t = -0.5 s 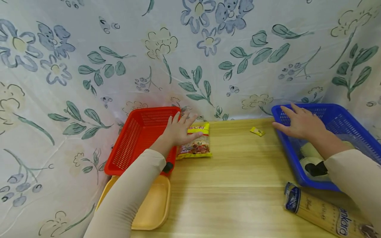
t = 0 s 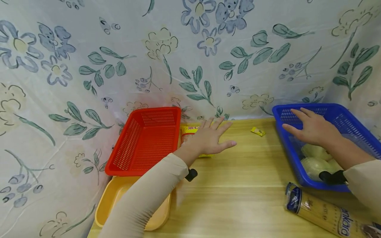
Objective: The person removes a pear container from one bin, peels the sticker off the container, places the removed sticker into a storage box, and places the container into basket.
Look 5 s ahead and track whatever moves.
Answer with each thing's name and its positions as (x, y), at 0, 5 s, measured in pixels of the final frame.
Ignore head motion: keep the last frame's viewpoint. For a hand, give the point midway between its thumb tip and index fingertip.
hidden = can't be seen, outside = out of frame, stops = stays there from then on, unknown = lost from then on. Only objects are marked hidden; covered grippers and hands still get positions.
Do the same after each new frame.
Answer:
clear plastic pear container: (327, 158) (318, 138)
left hand: (237, 132) (296, 133)
right hand: (293, 118) (373, 121)

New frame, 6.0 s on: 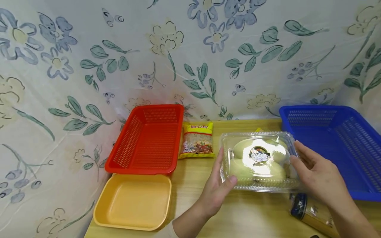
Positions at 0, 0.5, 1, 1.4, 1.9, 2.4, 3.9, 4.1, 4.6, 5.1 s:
clear plastic pear container: (259, 161) (237, 175) (231, 177) (232, 178) (232, 179) (231, 182) stops
black and gold sticker: (260, 155) (238, 168) (229, 170) (229, 170) (229, 172) (229, 174) stops
left hand: (231, 159) (213, 171) (209, 167) (215, 165) (217, 166) (219, 168) (240, 177) stops
right hand: (295, 148) (270, 162) (261, 160) (252, 151) (249, 156) (246, 158) stops

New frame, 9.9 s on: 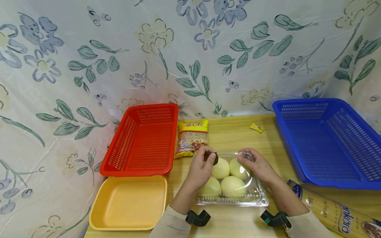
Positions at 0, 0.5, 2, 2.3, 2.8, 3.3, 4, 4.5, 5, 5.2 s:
black and gold sticker: (213, 158) (214, 157) (213, 187) (195, 195) (160, 196) (148, 191) (144, 190) stops
left hand: (219, 155) (217, 152) (211, 184) (194, 193) (158, 194) (144, 192) (138, 192) (155, 193) (197, 167) (210, 165)

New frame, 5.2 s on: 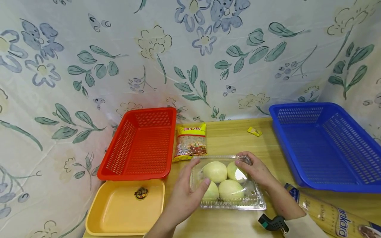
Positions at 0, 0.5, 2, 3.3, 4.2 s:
clear plastic pear container: (225, 182) (226, 182) (226, 182) (214, 167) (163, 152)
left hand: (208, 168) (201, 166) (198, 169) (182, 153) (135, 138)

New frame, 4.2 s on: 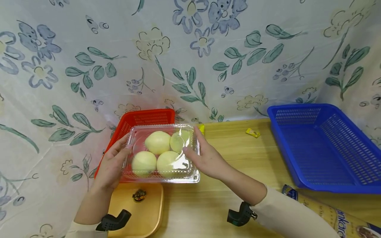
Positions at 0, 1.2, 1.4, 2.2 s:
clear plastic pear container: (161, 153) (136, 153) stops
left hand: (133, 139) (113, 140) (115, 141) (109, 142)
right hand: (192, 135) (162, 140) (161, 142) (158, 140)

